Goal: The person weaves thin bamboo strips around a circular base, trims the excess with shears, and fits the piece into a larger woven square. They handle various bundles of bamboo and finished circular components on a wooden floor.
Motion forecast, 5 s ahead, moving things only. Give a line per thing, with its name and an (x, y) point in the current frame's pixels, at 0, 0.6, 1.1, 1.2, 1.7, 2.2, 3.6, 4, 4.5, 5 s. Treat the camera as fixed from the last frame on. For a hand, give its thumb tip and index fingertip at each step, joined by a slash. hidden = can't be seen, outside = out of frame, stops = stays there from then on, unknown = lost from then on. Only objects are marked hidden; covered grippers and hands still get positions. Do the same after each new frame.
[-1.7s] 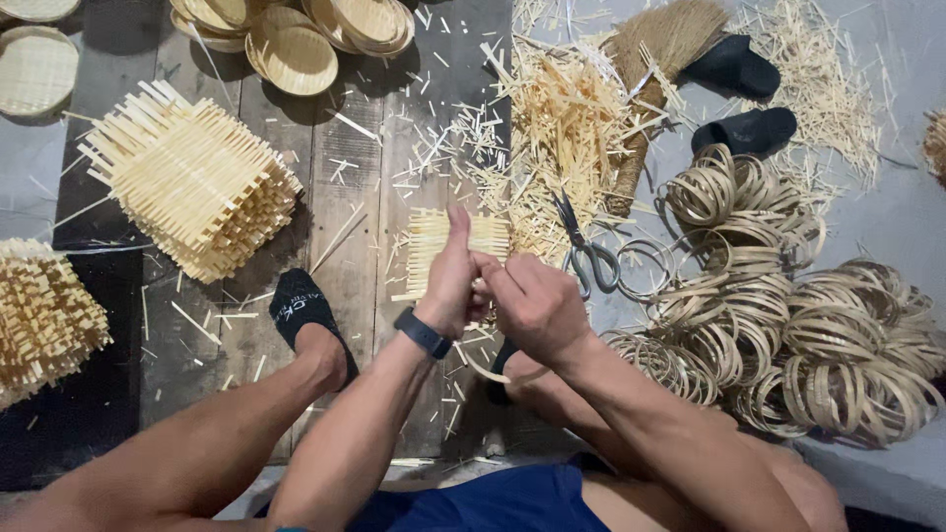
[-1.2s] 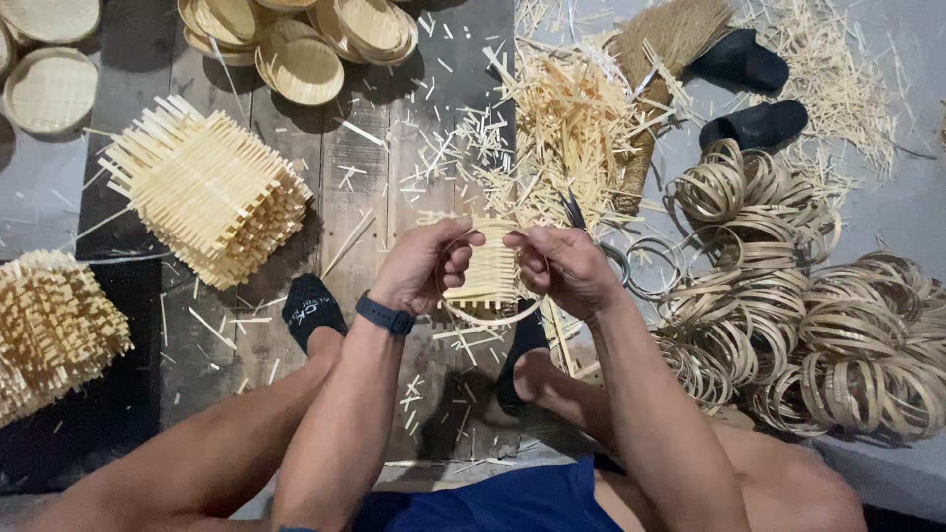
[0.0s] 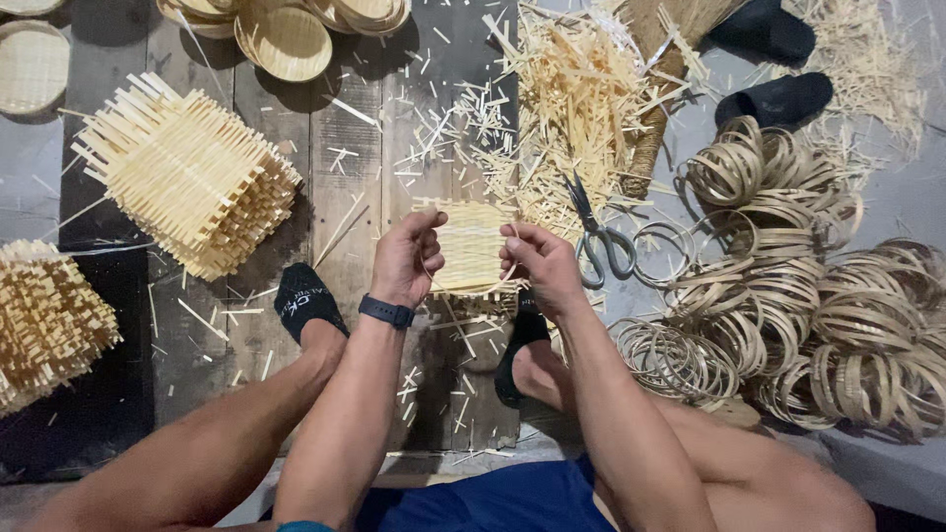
large metal shears: (594, 231) (594, 231) (594, 231) (594, 231) (594, 231) (594, 231) (594, 231) (594, 231) (583, 237) (560, 273)
round wooden mold with block handle: hidden hidden hidden hidden hidden hidden hidden (471, 225) (462, 255) (467, 243)
square woven bamboo mat: (470, 247) (470, 247) (470, 247) (470, 247) (470, 247) (470, 247) (471, 249) (478, 226) (470, 230) (477, 210)
thin bamboo rim hoop: (473, 254) (464, 252) (464, 254) (463, 253) (464, 259) (458, 257) (466, 260) (470, 225) (458, 255) (464, 241)
left hand: (428, 210)/(439, 220) (427, 247)/(421, 241) (427, 247)/(421, 240) (427, 248)/(420, 242) (430, 254)/(422, 245) (426, 250)/(420, 244) (469, 224)/(463, 233) (465, 226)/(461, 202) (469, 285)/(462, 252) (462, 265)/(482, 228)
right hand: (510, 241)/(506, 232) (498, 246)/(503, 240) (496, 249)/(502, 243) (495, 247)/(501, 242) (497, 253)/(503, 248) (494, 257)/(499, 251) (486, 240)/(492, 250) (627, 183)/(633, 188) (585, 277)/(603, 258) (546, 292)/(566, 295)

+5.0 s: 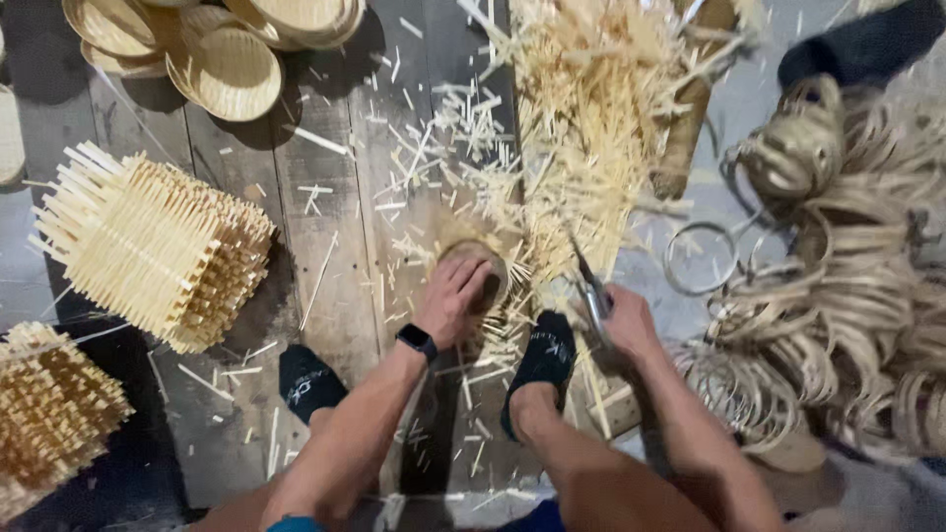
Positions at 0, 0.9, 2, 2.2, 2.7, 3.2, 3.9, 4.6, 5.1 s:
large metal shears: (593, 290) (559, 273) (547, 269) (558, 269) (545, 267) (545, 266) (553, 272) (546, 270) (609, 258)
square woven bamboo mat: (470, 263) (484, 261) (480, 270) (481, 271) (478, 272) (483, 277) (478, 283) (483, 284) (486, 287)
thin bamboo rim hoop: (471, 275) (483, 273) (481, 278) (482, 278) (479, 278) (483, 282) (478, 287) (483, 288) (486, 290)
left hand: (473, 300)/(489, 260) (481, 293)/(475, 250) (491, 304)/(490, 265) (478, 306)/(493, 268) (488, 303)/(500, 271) (477, 306)/(495, 264) (482, 306)/(483, 267) (487, 314)/(504, 277) (494, 311)/(470, 267)
right hand: (576, 314)/(602, 313) (586, 288)/(596, 272) (570, 286)/(587, 267) (578, 285)/(596, 271) (580, 278)/(587, 264) (570, 280)/(583, 266) (580, 286)/(593, 265) (572, 282)/(583, 268) (607, 275)/(633, 270)

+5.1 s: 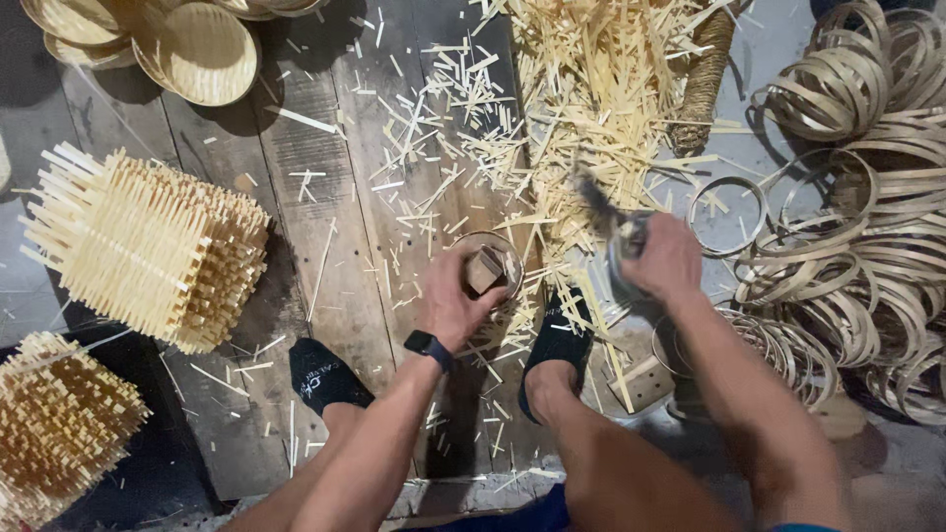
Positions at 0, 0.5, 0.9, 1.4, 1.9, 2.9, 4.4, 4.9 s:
large metal shears: (613, 225) (557, 249) (631, 206) (643, 192) stops
round wooden mold with block handle: (485, 269) (486, 273) (483, 279) (506, 294) (488, 289) (501, 276) (495, 259) (492, 238)
square woven bamboo mat: (485, 265) (483, 270) (483, 278) (510, 292) (492, 297) (502, 280) hidden hidden
thin bamboo rim hoop: (485, 267) (483, 273) (483, 278) (510, 292) (491, 293) (502, 279) hidden hidden
left hand: (495, 289)/(467, 245) (482, 295)/(486, 252) (468, 250)/(460, 243) (490, 264)/(493, 257) (462, 260)/(471, 261) (473, 284)/(468, 277) (453, 263)/(447, 248) (201, 261)/(164, 246)
right hand: (613, 243)/(639, 236) (590, 257)/(599, 246) (607, 247)/(637, 228) (557, 254)/(561, 236) (531, 293)/(531, 296) (536, 284)/(537, 302) (523, 260)/(525, 265) (543, 257)/(535, 275)

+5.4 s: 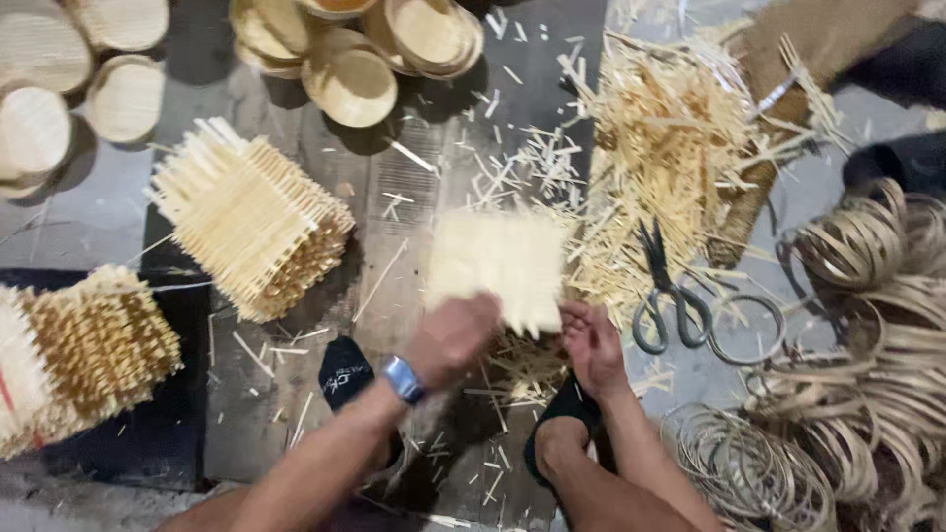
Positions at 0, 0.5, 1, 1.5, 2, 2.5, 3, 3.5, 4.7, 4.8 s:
square woven bamboo mat: (498, 269) (517, 304) (506, 301) (517, 295) stops
thin bamboo rim hoop: hidden hidden hidden hidden (761, 308) (590, 338) (554, 401) (552, 375) (543, 315) (541, 313)
left hand: (479, 324)/(493, 308) (483, 300)/(473, 289) (472, 298)/(466, 287) (448, 288)/(429, 271) (492, 284)/(483, 265) (559, 290)/(572, 308) (563, 280)/(552, 313) (525, 275)/(537, 322) (505, 293)/(501, 283) (500, 295)/(497, 291)
right hand: (594, 311)/(569, 310) (554, 316)/(558, 315) (544, 312)/(555, 308) (726, 370)/(736, 367) (737, 341)/(726, 335) (621, 340)/(654, 302) (576, 350)/(572, 330) (547, 323)/(555, 302) (597, 305)/(602, 298) (590, 302)/(598, 299)

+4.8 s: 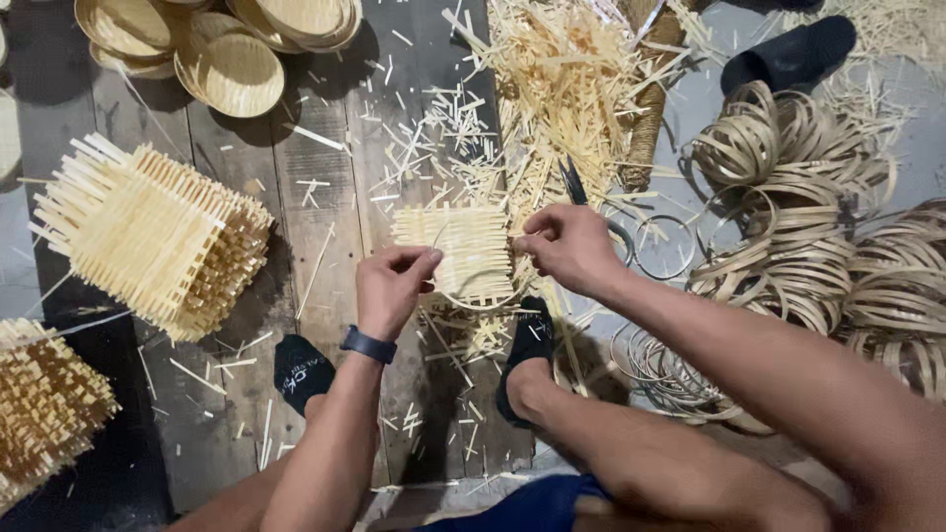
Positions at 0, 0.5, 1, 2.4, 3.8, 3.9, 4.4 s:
square woven bamboo mat: (455, 254) (455, 254) (455, 254) (455, 254) (488, 259) (484, 260) (475, 268)
left hand: (433, 257)/(430, 255) (421, 256)/(417, 254) (424, 256)/(418, 250) (433, 254)/(423, 248) (473, 215)/(468, 221) (473, 215)/(467, 223) (460, 219)/(450, 211)
right hand: (519, 245)/(527, 241) (495, 247)/(500, 240) (493, 240)/(496, 234) (506, 248)/(506, 246) (511, 245)/(521, 252) (503, 236)/(512, 244) (480, 221)/(495, 219)

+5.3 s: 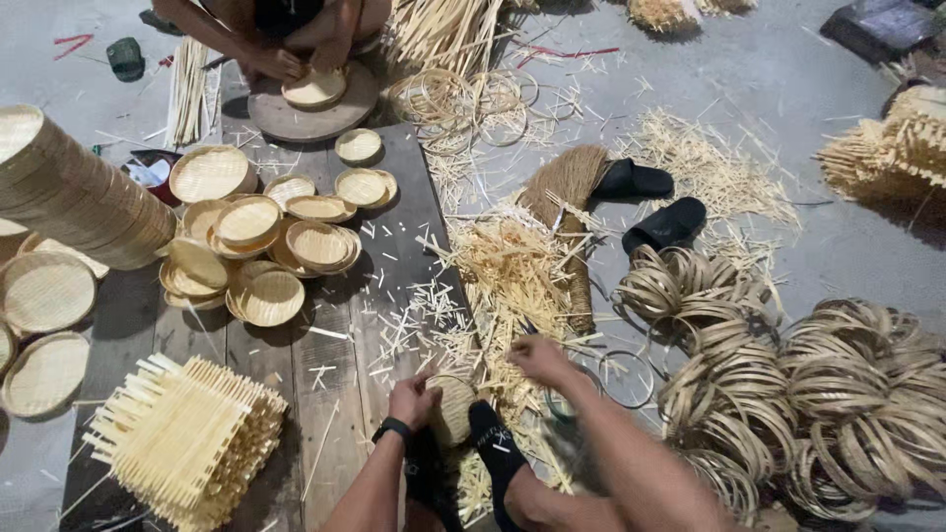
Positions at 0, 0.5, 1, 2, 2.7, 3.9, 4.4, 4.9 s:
large metal shears: (544, 355) (548, 353) (546, 368) (501, 383) stops
round wooden mold with block handle: hidden (443, 410) (430, 379) (442, 386) (444, 394) stops
square woven bamboo mat: (449, 405) (442, 408) (427, 376) (440, 381) (443, 392) stops
thin bamboo rim hoop: (449, 405) (443, 410) (429, 379) (442, 385) (443, 393) stops
left hand: (441, 386)/(436, 373) (445, 454)/(449, 436) (447, 398)/(440, 367) (458, 400)/(448, 371) (442, 409)/(453, 376) (458, 411)/(444, 375) (454, 415)/(444, 381) (457, 412)/(456, 379)
right hand: (511, 359)/(516, 359) (567, 390)/(574, 385) (551, 393)/(561, 379) (513, 395)/(525, 375) (520, 391)/(529, 376) (526, 390)/(531, 378) (523, 395)/(531, 380) (515, 393)/(528, 377)

